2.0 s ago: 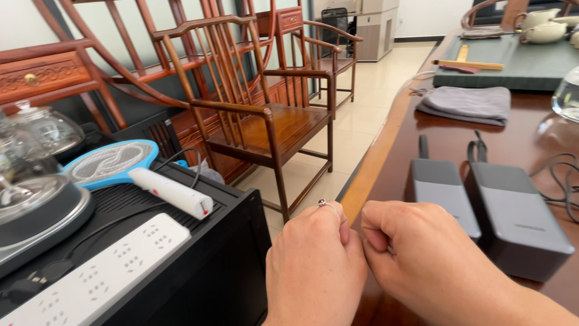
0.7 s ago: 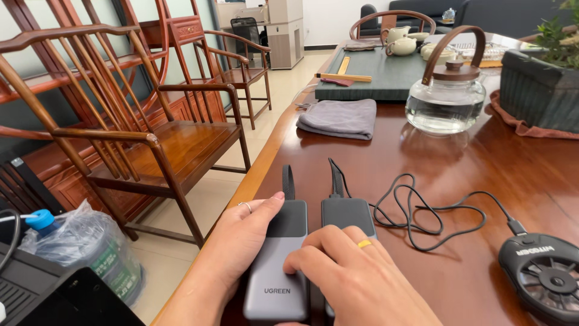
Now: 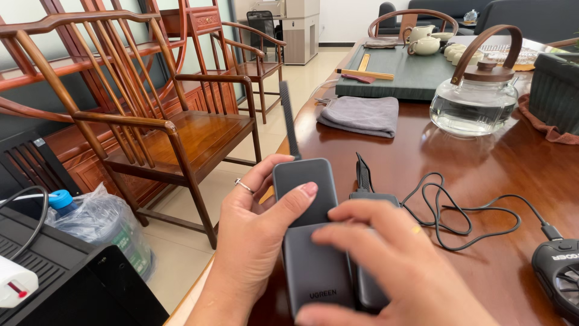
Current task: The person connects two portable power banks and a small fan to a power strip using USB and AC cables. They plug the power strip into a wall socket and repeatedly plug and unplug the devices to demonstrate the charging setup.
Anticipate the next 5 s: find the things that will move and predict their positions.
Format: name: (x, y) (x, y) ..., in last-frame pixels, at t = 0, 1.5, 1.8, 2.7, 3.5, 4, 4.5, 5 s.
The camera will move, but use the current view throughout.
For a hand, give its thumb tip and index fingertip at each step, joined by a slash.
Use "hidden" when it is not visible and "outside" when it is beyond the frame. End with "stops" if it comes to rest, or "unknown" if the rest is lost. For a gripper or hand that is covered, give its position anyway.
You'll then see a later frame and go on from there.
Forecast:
grey UGREEN power bank: (312, 237) (313, 286) (326, 296) (313, 246) (299, 250) (310, 279) stops
grey UGREEN power bank: (378, 249) (378, 249) (378, 249) (378, 249) (378, 249) (378, 249) (397, 269) (390, 262)
left hand: (307, 187)/(296, 159) outside/(355, 231) outside/(363, 243) (311, 226)/(299, 186) (294, 238)/(280, 206) (316, 227)/(300, 176) (418, 255)/(366, 240) (433, 275)/(343, 189)
right hand: (314, 301)/(321, 235) (324, 164)/(325, 167) (357, 102)/(346, 148) (312, 202)/(328, 173) (300, 227)/(302, 213) (366, 192)/(383, 175) (371, 203)/(394, 235) (366, 196)/(387, 197)

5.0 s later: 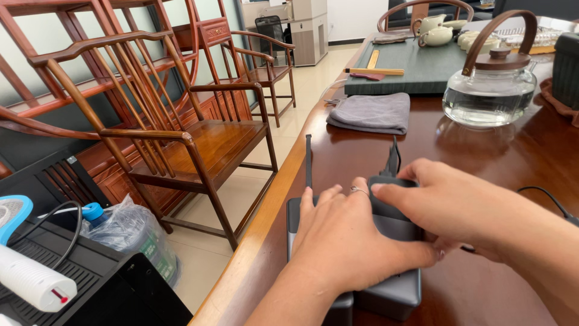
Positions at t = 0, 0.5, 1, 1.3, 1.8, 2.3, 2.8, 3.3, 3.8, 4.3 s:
grey UGREEN power bank: (394, 249) (390, 255) (391, 255) (392, 258) (399, 261) (400, 263) (397, 265) (404, 259) (401, 253) (398, 249)
thin black USB cable: (534, 192) (534, 192) (451, 218) (453, 219) (452, 233) (458, 231) (400, 107) (457, 202) (467, 246) (467, 246)
left hand: (443, 264)/(353, 185) (435, 244)/(376, 183) (425, 222)/(360, 153) (435, 218)/(356, 145) (449, 240)/(405, 167) (457, 250)/(385, 146) (450, 252)/(416, 173) (454, 257)/(405, 177) (448, 231)/(386, 157) (435, 233)/(370, 157)
right hand: (375, 190)/(397, 191) (374, 182)/(403, 167) (381, 150)/(398, 155) (383, 156)/(384, 159) (372, 164)/(387, 183) (368, 166)/(382, 184) (376, 161)/(387, 186) (399, 101)/(399, 123) (461, 56)/(432, 90) (420, 134)/(417, 144)

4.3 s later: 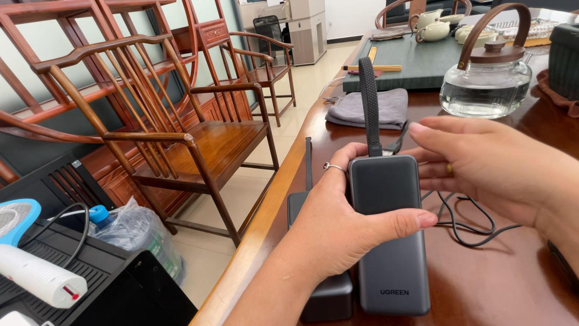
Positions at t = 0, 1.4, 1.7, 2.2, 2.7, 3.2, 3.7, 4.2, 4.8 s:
grey UGREEN power bank: (389, 235) (397, 241) (397, 239) (397, 238) (402, 235) (401, 236) (394, 229) (389, 223) (390, 249)
left hand: (428, 222)/(366, 152) (456, 243)/(394, 160) (454, 242)/(392, 161) (452, 250)/(394, 160) (452, 255)/(398, 151) (456, 261)/(395, 156) (438, 217)/(390, 153) (362, 170)/(343, 153) (371, 195)/(364, 180)
right hand: (415, 128)/(413, 138) (384, 136)/(398, 157) (391, 123)/(393, 141) (391, 123)/(385, 127) (403, 116)/(396, 129) (408, 114)/(412, 142) (446, 55)/(406, 94) (370, 161)/(353, 162) (372, 188)/(352, 191)

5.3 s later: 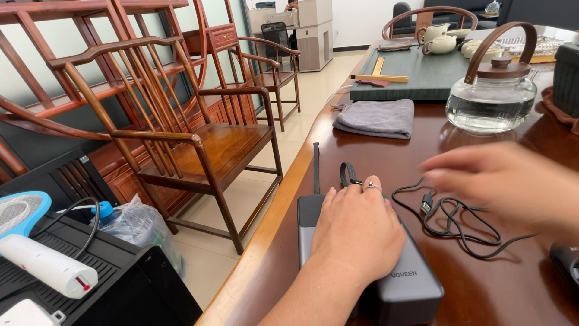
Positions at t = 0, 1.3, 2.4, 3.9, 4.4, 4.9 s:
grey UGREEN power bank: (400, 254) (392, 269) stops
thin black USB cable: (457, 222) (411, 171) (405, 180) (439, 208) (441, 216) (434, 212)
small black cooling fan: (566, 263) (453, 254) (453, 256) (512, 231) stops
left hand: (388, 202)/(374, 196) (483, 280)/(416, 206) (479, 277)/(410, 197) (458, 234)/(428, 215) (454, 234)/(425, 215) (443, 219)/(425, 209)
right hand: (431, 177)/(428, 173) (413, 180)/(424, 205) (413, 171)/(404, 199) (449, 154)/(501, 94) (441, 175)/(447, 165) (466, 179)/(454, 179)

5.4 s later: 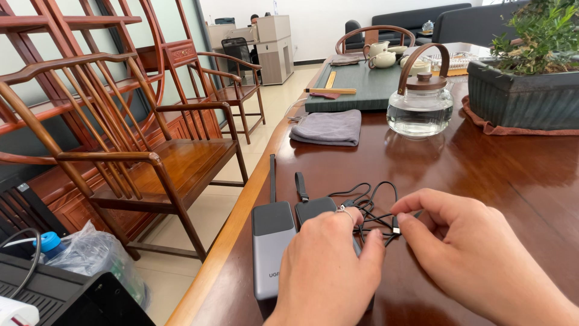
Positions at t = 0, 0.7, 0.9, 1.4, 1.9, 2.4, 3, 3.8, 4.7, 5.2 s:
blue and white electric fly swatter: (11, 313) (11, 313) (11, 313) (11, 313) (11, 313) (11, 313) (11, 313) (11, 313) (11, 313) outside
left hand: (376, 235)/(361, 234) (375, 269)/(355, 295) (365, 266)/(349, 287) (307, 296)/(292, 317) outside outside outside outside outside outside
right hand: (407, 221)/(402, 219) (410, 236)/(435, 275) (399, 247)/(426, 285) (367, 265)/(389, 293) (293, 286)/(325, 318) outside outside outside outside (87, 255)/(112, 230)

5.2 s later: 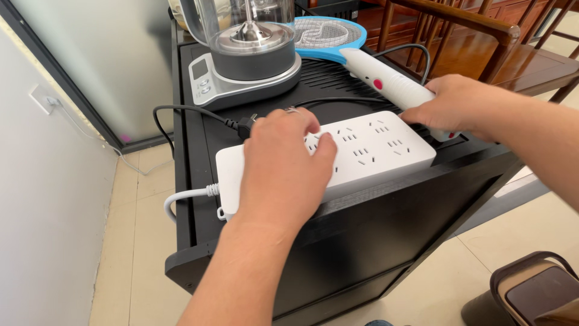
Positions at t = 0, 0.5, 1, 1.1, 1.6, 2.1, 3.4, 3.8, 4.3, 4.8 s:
blue and white electric fly swatter: (351, 57) (357, 51) (348, 40) (346, 36) (343, 43) (339, 53) (339, 50) (341, 50) stops
black power plug with cord: (248, 127) (248, 127) (248, 127) (248, 127) (248, 127) (248, 127) hidden hidden (308, 113) (326, 119)
left hand: (328, 137)/(315, 131) (379, 143)/(369, 139) (371, 143)/(373, 137) (373, 144)/(374, 138) (370, 145)/(372, 140) (344, 131)/(345, 121) (300, 126)/(284, 103) (302, 120)/(281, 105) (305, 87)/(302, 90) (320, 101)/(324, 107)
right hand: (402, 118)/(418, 107) (398, 87)/(408, 89) (376, 95)/(395, 98) (372, 95)/(390, 98) (366, 106)/(385, 109) (365, 111)/(386, 110) (365, 111)/(386, 109) (376, 96)/(390, 92) (348, 92)/(337, 73) (324, 125)/(318, 106)

